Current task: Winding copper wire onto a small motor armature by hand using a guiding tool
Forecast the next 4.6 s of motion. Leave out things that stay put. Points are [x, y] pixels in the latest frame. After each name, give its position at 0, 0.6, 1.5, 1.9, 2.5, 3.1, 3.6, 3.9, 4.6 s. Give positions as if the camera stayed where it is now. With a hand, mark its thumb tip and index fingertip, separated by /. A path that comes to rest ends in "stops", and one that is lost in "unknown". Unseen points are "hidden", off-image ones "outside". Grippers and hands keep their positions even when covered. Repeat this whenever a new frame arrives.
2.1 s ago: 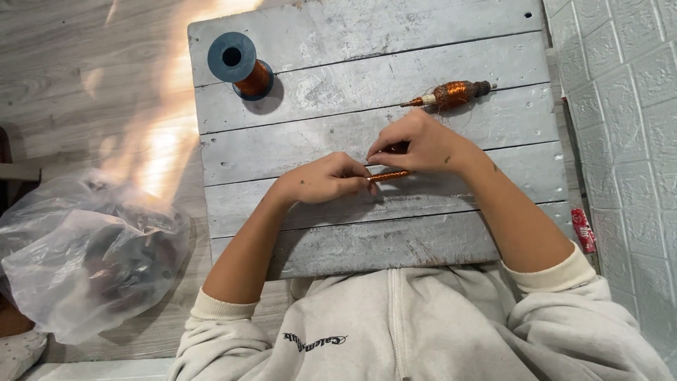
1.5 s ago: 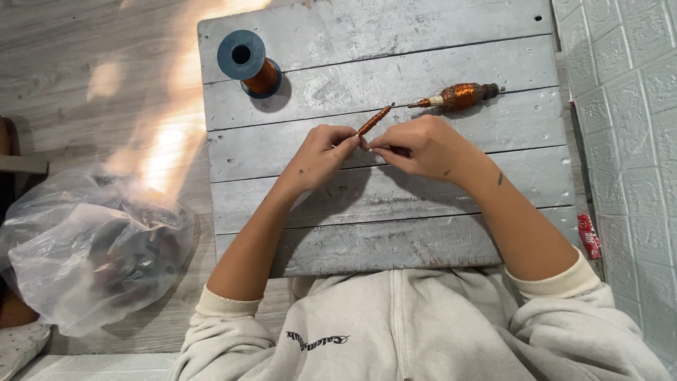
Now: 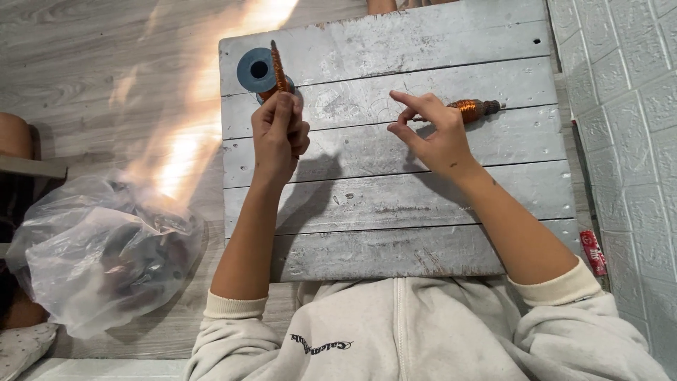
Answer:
thin rod wound with copper wire: [278, 68] [44, 81] [389, 131] [391, 143] [380, 149] [382, 151] [378, 142] [370, 131] [370, 118]
left hand: [283, 94]/[297, 115] [64, 104]/[102, 125] [373, 145]/[365, 150] [372, 151]/[366, 166] [366, 158]/[367, 171] [366, 161]/[366, 185] [364, 154]/[367, 175] [355, 144]/[357, 168] [356, 132]/[360, 149]
right hand: [389, 124]/[390, 95] [400, 110]/[400, 115] [383, 161]/[373, 114] [378, 157]/[378, 166] [383, 166]/[384, 166] [382, 159]/[379, 157] [384, 165]/[389, 162] [385, 158]/[380, 161] [381, 150]/[373, 147]

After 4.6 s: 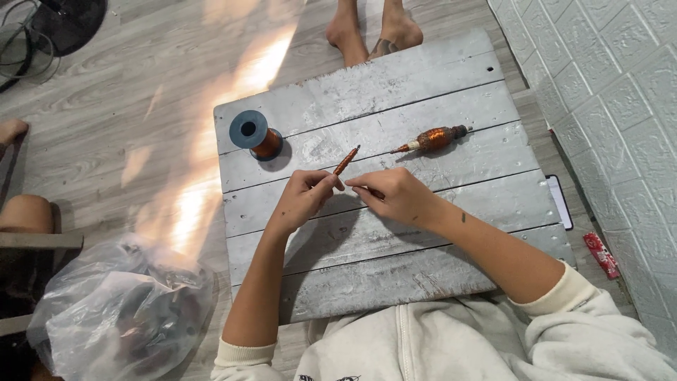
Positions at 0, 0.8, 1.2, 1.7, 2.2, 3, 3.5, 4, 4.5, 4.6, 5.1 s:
thin rod wound with copper wire: [346, 161] [375, 216] [353, 164] [357, 196] [336, 152] [321, 142] [333, 154] [373, 214] [355, 179] [352, 172] [351, 165]
left hand: [334, 175]/[341, 189] [357, 223]/[358, 239] [343, 178]/[352, 195] [346, 205]/[345, 224] [328, 167]/[335, 184] [315, 157]/[326, 176] [325, 168]/[328, 191] [354, 219]/[349, 238] [342, 188]/[342, 203] [343, 181]/[343, 198] [343, 176]/[343, 197]

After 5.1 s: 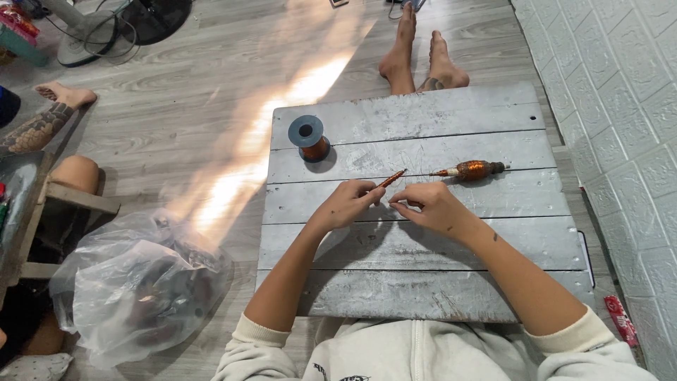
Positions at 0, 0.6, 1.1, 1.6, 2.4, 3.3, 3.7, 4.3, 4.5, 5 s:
thin rod wound with copper wire: [391, 179] [408, 225] [405, 233] [400, 228] [392, 221] [397, 189] [396, 190] [394, 172] [405, 212] [392, 197]
left hand: [383, 187]/[377, 207] [392, 228]/[381, 244] [388, 234]/[379, 249] [386, 229]/[378, 244] [384, 224]/[378, 235] [385, 195]/[381, 214] [385, 194]/[380, 214] [383, 183]/[381, 206] [386, 218]/[383, 237] [383, 202]/[383, 215]

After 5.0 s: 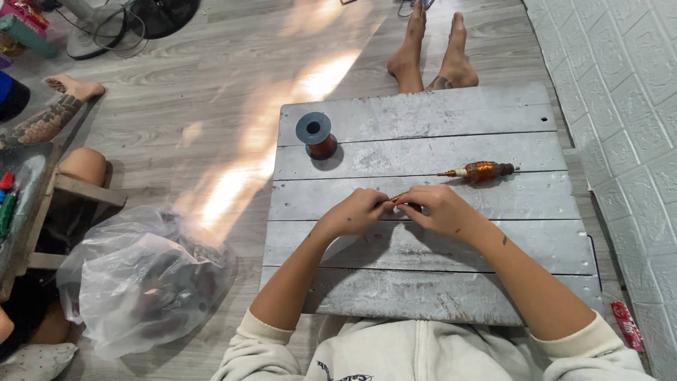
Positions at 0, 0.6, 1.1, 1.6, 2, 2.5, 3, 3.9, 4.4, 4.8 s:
thin rod wound with copper wire: [399, 198] [405, 182] [415, 210] [397, 165] [397, 165] [422, 232] [406, 195] [410, 186] [418, 234] [411, 217]
left hand: [390, 202]/[389, 215] [392, 192]/[389, 213] [391, 216]/[390, 224] [389, 179]/[387, 197] [385, 178]/[389, 198] [405, 232]/[393, 253] [392, 204]/[391, 218] [395, 193]/[390, 216] [402, 235]/[394, 252] [396, 224]/[394, 239]
right hand: [401, 207]/[396, 206] [405, 201]/[400, 203] [401, 210]/[399, 211] [413, 186]/[406, 181] [409, 193]/[405, 190] [408, 215]/[406, 215] [408, 209]/[407, 206] [408, 204]/[408, 203] [407, 217]/[402, 216] [405, 217]/[404, 214]

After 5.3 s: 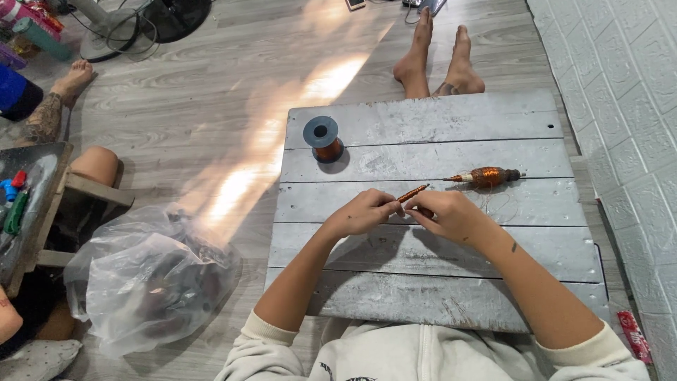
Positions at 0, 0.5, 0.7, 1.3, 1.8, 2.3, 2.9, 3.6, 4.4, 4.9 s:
thin rod wound with copper wire: [411, 194] [408, 183] [407, 178] [391, 169] [403, 173] [404, 173] [422, 246] [404, 179] [406, 198] [408, 181]
left hand: [398, 201]/[399, 219] [394, 191]/[398, 214] [393, 188]/[395, 211] [380, 181]/[382, 203] [388, 185]/[389, 208] [390, 183]/[390, 207] [404, 243]/[397, 260] [391, 190]/[391, 210] [392, 206]/[389, 219] [397, 191]/[391, 211]
right hand: [411, 212]/[410, 209] [410, 211]/[412, 207] [411, 210]/[411, 206] [418, 199]/[425, 140] [414, 198]/[465, 128] [408, 201]/[401, 204] [408, 229]/[409, 235] [411, 213]/[408, 209] [408, 218]/[407, 214] [410, 210]/[407, 204]

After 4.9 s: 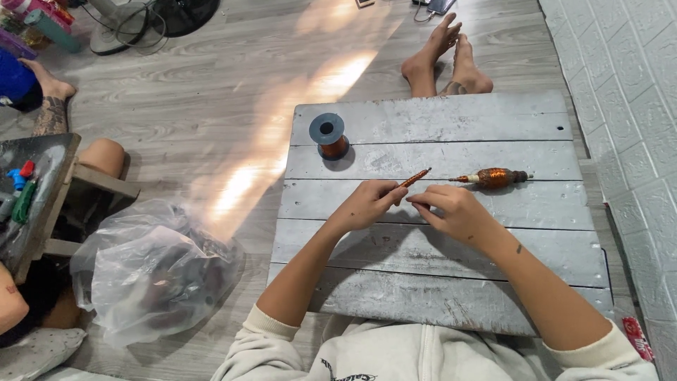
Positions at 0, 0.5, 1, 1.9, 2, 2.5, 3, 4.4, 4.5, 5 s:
thin rod wound with copper wire: [415, 178] [370, 142] [379, 149] [381, 149] [371, 142] [322, 126] [378, 149] [429, 235] [426, 234] [409, 182]
left hand: [404, 188]/[397, 208] [366, 157]/[371, 179] [373, 163]/[376, 186] [375, 162]/[378, 186] [366, 156]/[371, 181] [319, 142]/[331, 165] [372, 163]/[372, 182] [410, 235]/[402, 248] [415, 236]/[403, 248] [394, 191]/[394, 206]
right hand: [416, 207]/[413, 201] [458, 162]/[461, 136] [433, 172]/[444, 135] [422, 183]/[423, 181] [423, 185]/[424, 182] [425, 186]/[426, 185] [430, 188]/[432, 151] [419, 214]/[418, 213] [417, 219]/[417, 215] [409, 202]/[408, 198]

